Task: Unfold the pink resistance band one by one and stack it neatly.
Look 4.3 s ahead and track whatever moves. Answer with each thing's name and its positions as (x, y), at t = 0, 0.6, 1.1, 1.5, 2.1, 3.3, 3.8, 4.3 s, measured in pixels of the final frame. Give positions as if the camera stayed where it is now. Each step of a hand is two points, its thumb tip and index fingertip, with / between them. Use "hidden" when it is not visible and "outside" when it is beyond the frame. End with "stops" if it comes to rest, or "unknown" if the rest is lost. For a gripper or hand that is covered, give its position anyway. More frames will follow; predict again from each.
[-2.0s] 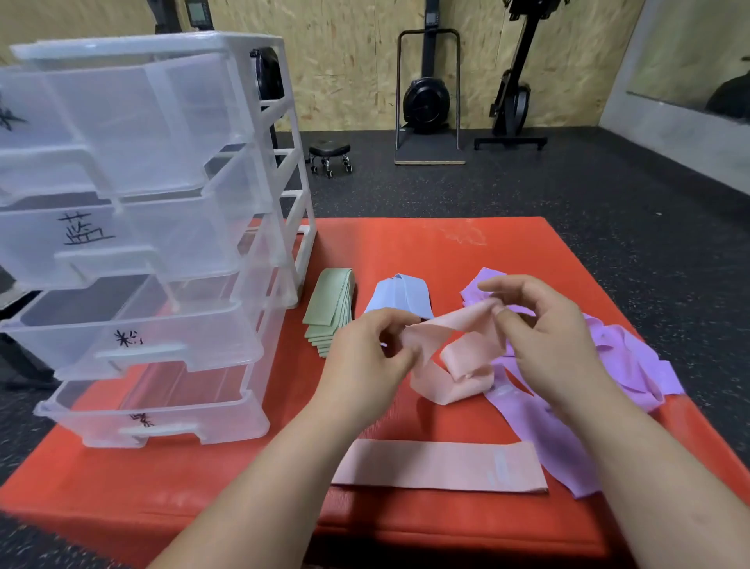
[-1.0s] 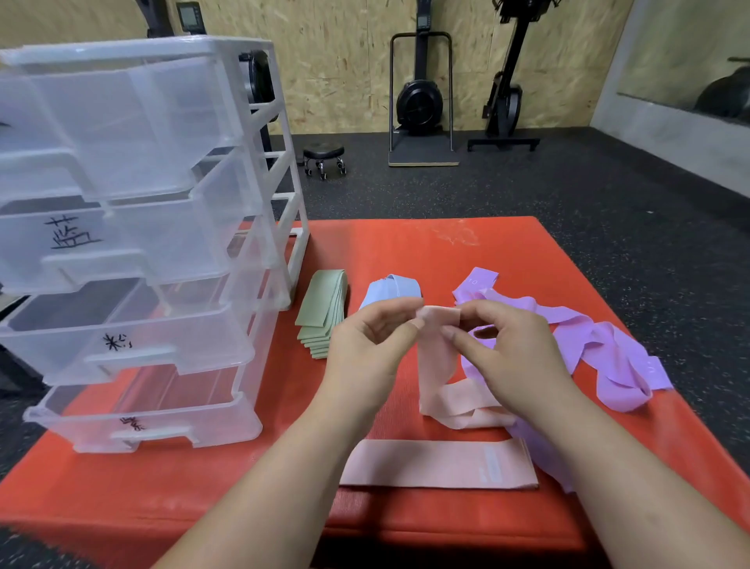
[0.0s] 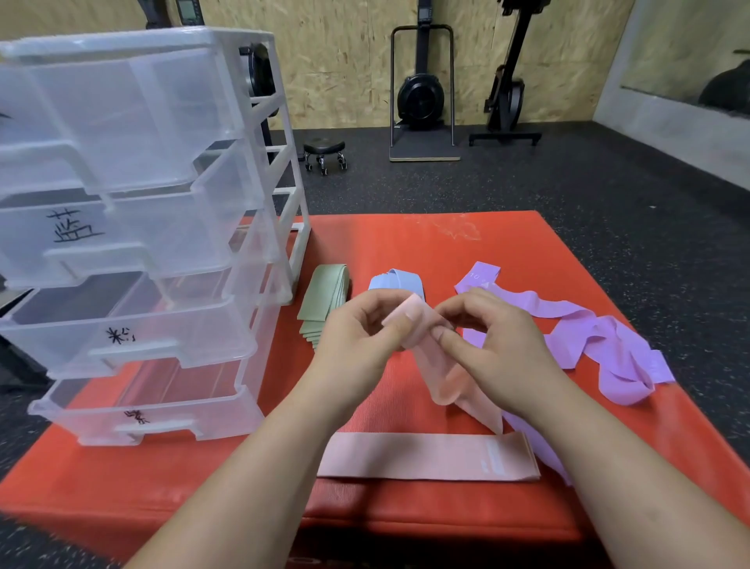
pink resistance band: (445, 364) (397, 333) (410, 375) (411, 446) (410, 458) (434, 454) (432, 457) (431, 461)
left hand: (410, 309)/(417, 306) (322, 281)/(325, 278) (284, 344)/(286, 345) (290, 417)/(281, 412) (293, 437)/(295, 411) (343, 480)/(351, 448) (344, 483)/(352, 450) (367, 462)/(371, 438)
right hand: (439, 332)/(433, 320) (479, 361)/(474, 363) (532, 382)/(523, 365) (529, 437)/(523, 399) (506, 456)/(504, 422) (525, 457)/(516, 433) (531, 460)/(519, 445) (511, 433)/(496, 413)

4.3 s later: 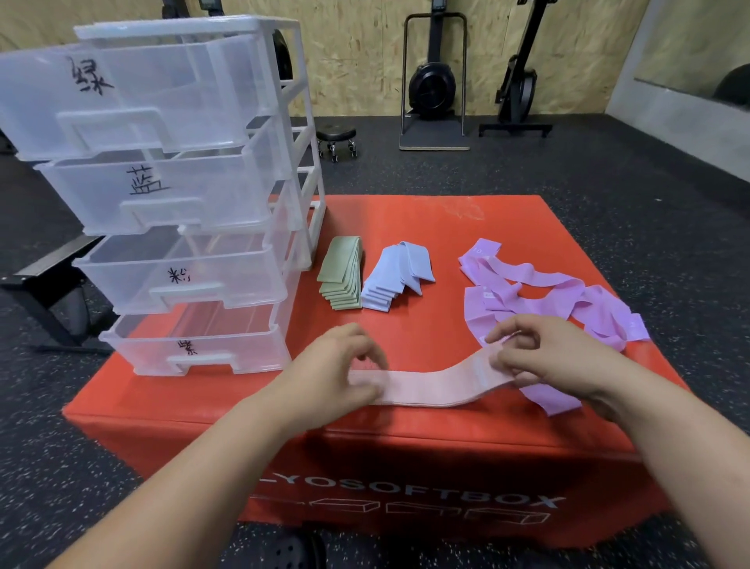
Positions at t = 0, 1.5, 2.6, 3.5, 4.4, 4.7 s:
pink resistance band: (434, 386) (333, 378) (341, 321) (358, 329) (359, 334) (365, 333)
stack of pink resistance bands: (434, 389) (337, 384) (347, 342) (362, 336) stops
left hand: (380, 387)/(383, 368) (288, 384)/(276, 360) (372, 357)/(355, 321) (361, 344)/(340, 335) (356, 360)/(339, 352) (363, 364)/(347, 345)
right hand: (501, 364)/(489, 349) (364, 406)/(359, 349) (355, 333)/(336, 307) (389, 333)/(368, 319) (391, 347)/(372, 317) (393, 350)/(374, 317)

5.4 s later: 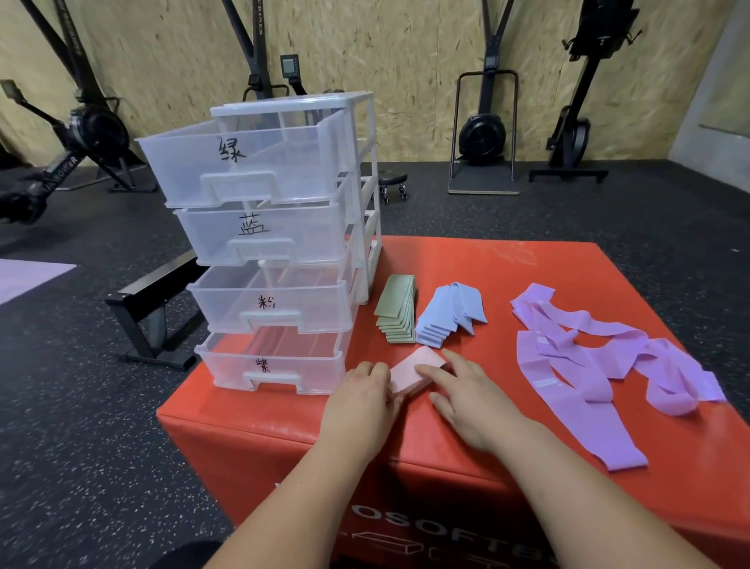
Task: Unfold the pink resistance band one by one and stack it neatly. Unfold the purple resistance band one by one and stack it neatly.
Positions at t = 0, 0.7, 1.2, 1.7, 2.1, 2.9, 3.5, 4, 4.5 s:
purple resistance band: (575, 404) (575, 404) (575, 404) (575, 404) (575, 404) (575, 404) (577, 429) (555, 391) (562, 390)
left hand: (403, 393)/(388, 384) (389, 402)/(379, 384) (397, 399)/(382, 378) (398, 403)/(391, 381) (406, 392)/(393, 370) (540, 492)/(536, 436) (532, 433)/(525, 395) (537, 372)/(527, 339) (547, 421)/(533, 421)
right hand: (431, 392)/(419, 362) (419, 379)/(405, 357) (416, 357)/(416, 333) (427, 359)/(429, 348) (440, 365)/(439, 347) (599, 492)/(588, 467) (558, 401)/(556, 384) (537, 362)/(537, 348) (595, 332)/(594, 325)

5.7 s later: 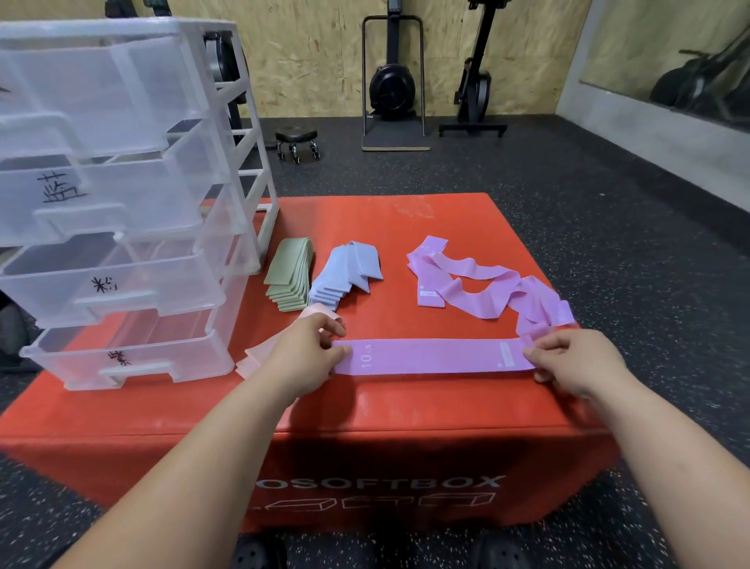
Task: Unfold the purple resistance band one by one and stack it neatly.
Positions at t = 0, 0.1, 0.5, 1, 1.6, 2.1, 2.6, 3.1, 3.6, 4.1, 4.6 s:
purple resistance band: (434, 355) (438, 362) (446, 376) stops
purple resistance band: (430, 272) (430, 272) (430, 272) (430, 272) (430, 272) (417, 260) (447, 291) (458, 314) (461, 318) (480, 311) (457, 348)
left hand: (345, 350)/(340, 339) (350, 347)/(343, 338) (353, 355)/(348, 340) (398, 339)/(390, 327) (393, 340)/(389, 325) (381, 340)/(376, 325) (413, 331)/(413, 317) (454, 303)/(456, 292) (456, 343)/(441, 336) (414, 337)/(402, 333) (371, 342)/(371, 327)
right hand: (525, 352)/(532, 357) (529, 360)/(537, 366) (532, 379)/(549, 382) (465, 330)/(462, 313) (430, 314)/(432, 306) (429, 285)/(428, 289) (485, 289)/(500, 275) (467, 315)/(470, 275) (484, 294)/(481, 287) (555, 276)/(558, 265) (545, 330)/(554, 313)

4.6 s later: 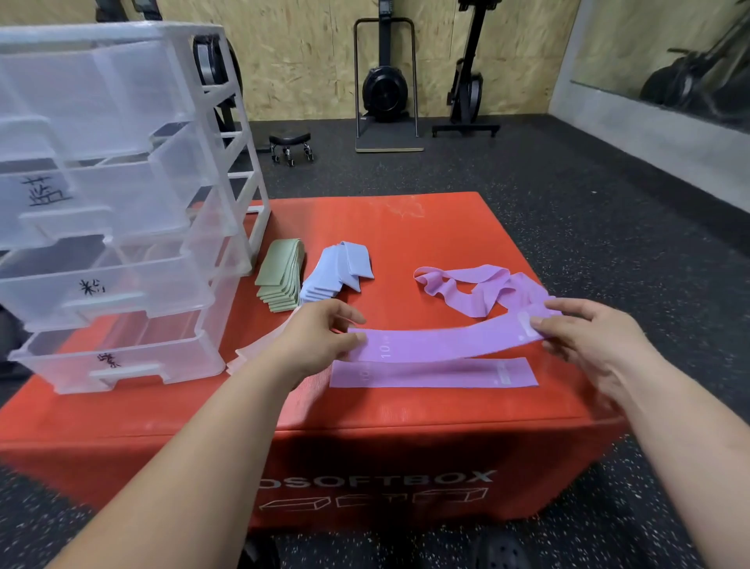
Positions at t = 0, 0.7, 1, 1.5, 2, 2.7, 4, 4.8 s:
purple resistance band: (445, 344) (434, 370) stops
purple resistance band: (466, 290) (466, 290) (466, 290) (466, 290) (466, 290) (466, 290) (433, 313) (438, 285)
left hand: (361, 339)/(360, 325) (329, 354)/(344, 340) (331, 363)/(348, 344) (349, 389)/(357, 348) (353, 385)/(357, 350) (407, 342)/(409, 323) (408, 302)/(405, 286) (387, 273)/(384, 258)
right hand: (531, 324)/(540, 308) (523, 369)/(524, 353) (522, 372)/(522, 356) (523, 396)/(507, 358) (515, 390)/(505, 361) (476, 316)/(471, 295) (441, 291)/(425, 282) (436, 261)/(432, 246)

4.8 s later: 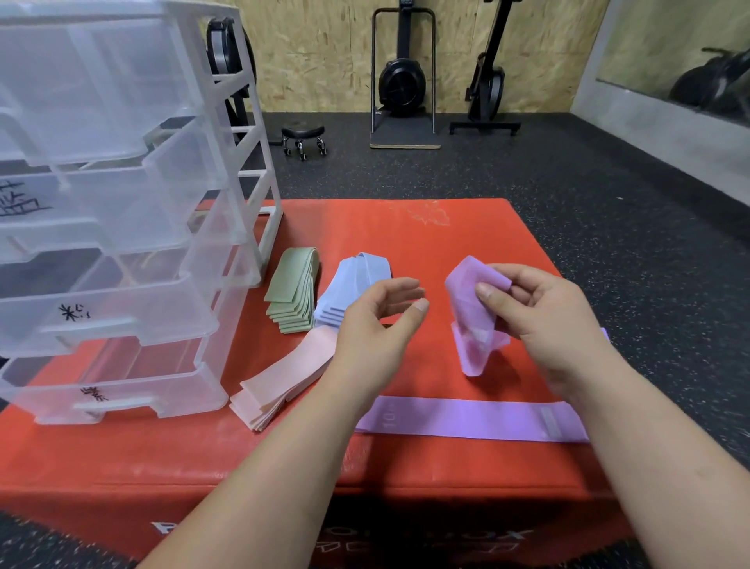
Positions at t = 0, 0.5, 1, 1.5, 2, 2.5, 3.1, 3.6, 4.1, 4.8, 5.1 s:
purple resistance band: (475, 314) (452, 326) (442, 330) (459, 323) (452, 333) (491, 303) (486, 349) (470, 403) (467, 417) (467, 417) (480, 418)
left hand: (420, 305)/(417, 286) (446, 317)/(428, 292) (433, 310)/(414, 290) (424, 304)/(413, 287) (450, 320)/(447, 314) (450, 366)/(429, 364) (400, 355)/(401, 346) (373, 391)/(372, 368) (369, 402)/(374, 375) (376, 432)/(386, 382) (398, 410)/(404, 374)
right hand: (481, 293)/(476, 276) (471, 292)/(471, 276) (448, 330)/(456, 297) (482, 282)/(480, 274) (468, 306)/(464, 284) (551, 258)/(548, 246) (595, 346)/(591, 339) (577, 399)/(580, 385) (568, 422)/(572, 401) (579, 456)/(560, 404) (596, 405)/(590, 381)

